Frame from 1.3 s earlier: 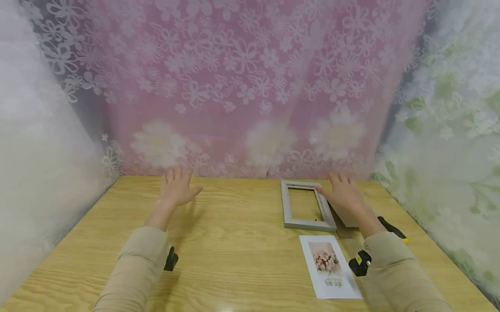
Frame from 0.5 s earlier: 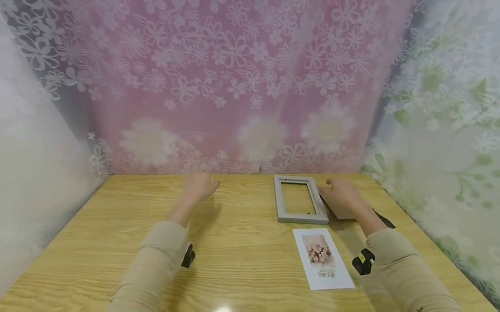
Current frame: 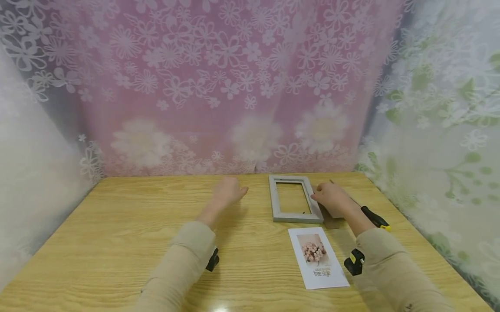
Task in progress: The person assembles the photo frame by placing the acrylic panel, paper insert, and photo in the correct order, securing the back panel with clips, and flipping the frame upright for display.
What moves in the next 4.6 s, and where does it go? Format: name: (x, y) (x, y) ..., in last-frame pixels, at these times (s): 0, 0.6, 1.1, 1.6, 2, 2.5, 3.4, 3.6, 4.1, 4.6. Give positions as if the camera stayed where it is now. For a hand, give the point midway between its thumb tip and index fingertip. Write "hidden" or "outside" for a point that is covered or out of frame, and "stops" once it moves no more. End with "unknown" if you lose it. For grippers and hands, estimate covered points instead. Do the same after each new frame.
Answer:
gray photo frame: (295, 198) (294, 199) (294, 199) (286, 197) (274, 197) (265, 198) (253, 205) (251, 206) (245, 213) (239, 222)
left hand: (248, 193) (275, 201) (284, 208) (274, 206) (262, 205) (254, 205) (240, 212) (236, 215) (229, 222) (223, 230)
right hand: (318, 193) (323, 202) (316, 200) (310, 205) (301, 205) (289, 203) (277, 208) (274, 209) (268, 216) (264, 225)

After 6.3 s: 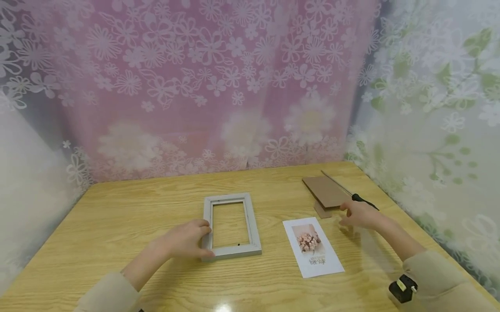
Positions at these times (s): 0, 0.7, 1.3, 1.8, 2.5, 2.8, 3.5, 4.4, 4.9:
clear acrylic panel: (364, 242) (364, 242) (365, 243) (365, 241) (359, 237) (350, 221) (302, 201) (244, 210) (233, 218)
right hand: (343, 216) (349, 227) (351, 228) (351, 220) (364, 214) (361, 194) (316, 182) (264, 193) (253, 200)

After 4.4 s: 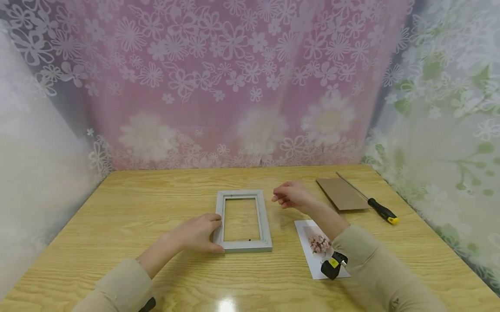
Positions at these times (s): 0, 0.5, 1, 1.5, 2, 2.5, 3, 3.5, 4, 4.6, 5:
clear acrylic panel: (258, 208) (245, 215) (242, 217) stops
right hand: (278, 192) (267, 198) (264, 200) (261, 203) (259, 203) (261, 207) (260, 211) (261, 211) stops

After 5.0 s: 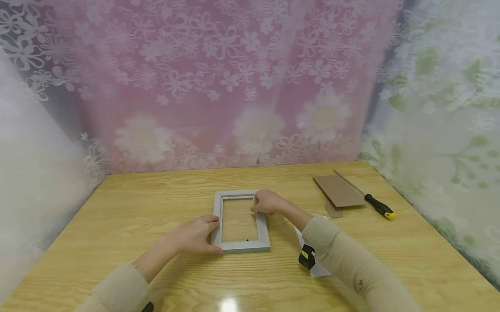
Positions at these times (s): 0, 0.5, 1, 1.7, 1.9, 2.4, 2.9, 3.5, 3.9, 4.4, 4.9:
white paper with flower photo: (319, 269) (319, 269) (319, 269) (319, 269) (319, 249) (320, 251) (320, 252) (325, 248) (324, 236) (298, 205) (273, 197)
right hand: (261, 210) (279, 201) (305, 202) (334, 240) (333, 242) (329, 241) (328, 238) (335, 222) (334, 213) (315, 190) (289, 184)

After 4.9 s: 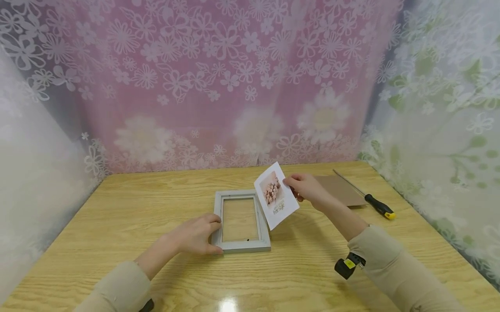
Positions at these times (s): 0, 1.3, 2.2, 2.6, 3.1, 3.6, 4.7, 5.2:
white paper with flower photo: (276, 195) (252, 209) (254, 216) (249, 220) (245, 223) (239, 222) stops
right hand: (290, 184) (262, 190) (254, 194) (245, 202) (241, 209) (234, 214) (235, 221) (235, 210)

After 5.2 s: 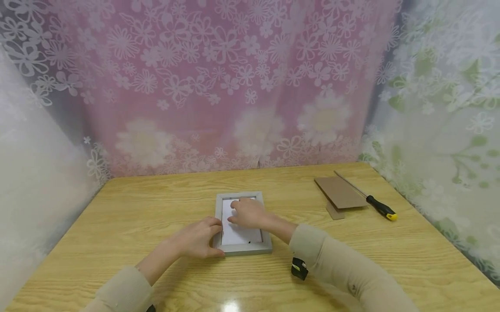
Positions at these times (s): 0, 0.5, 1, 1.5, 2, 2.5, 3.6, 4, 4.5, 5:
brown back panel with stand: (339, 192) (339, 192) (339, 192) (339, 192) (339, 192) (340, 189) (335, 180) (335, 178) (317, 176) (293, 182)
right hand: (236, 213) (260, 202) (300, 193) (324, 187) (328, 186) (331, 202) (337, 185) (345, 181) (335, 177) (315, 185)

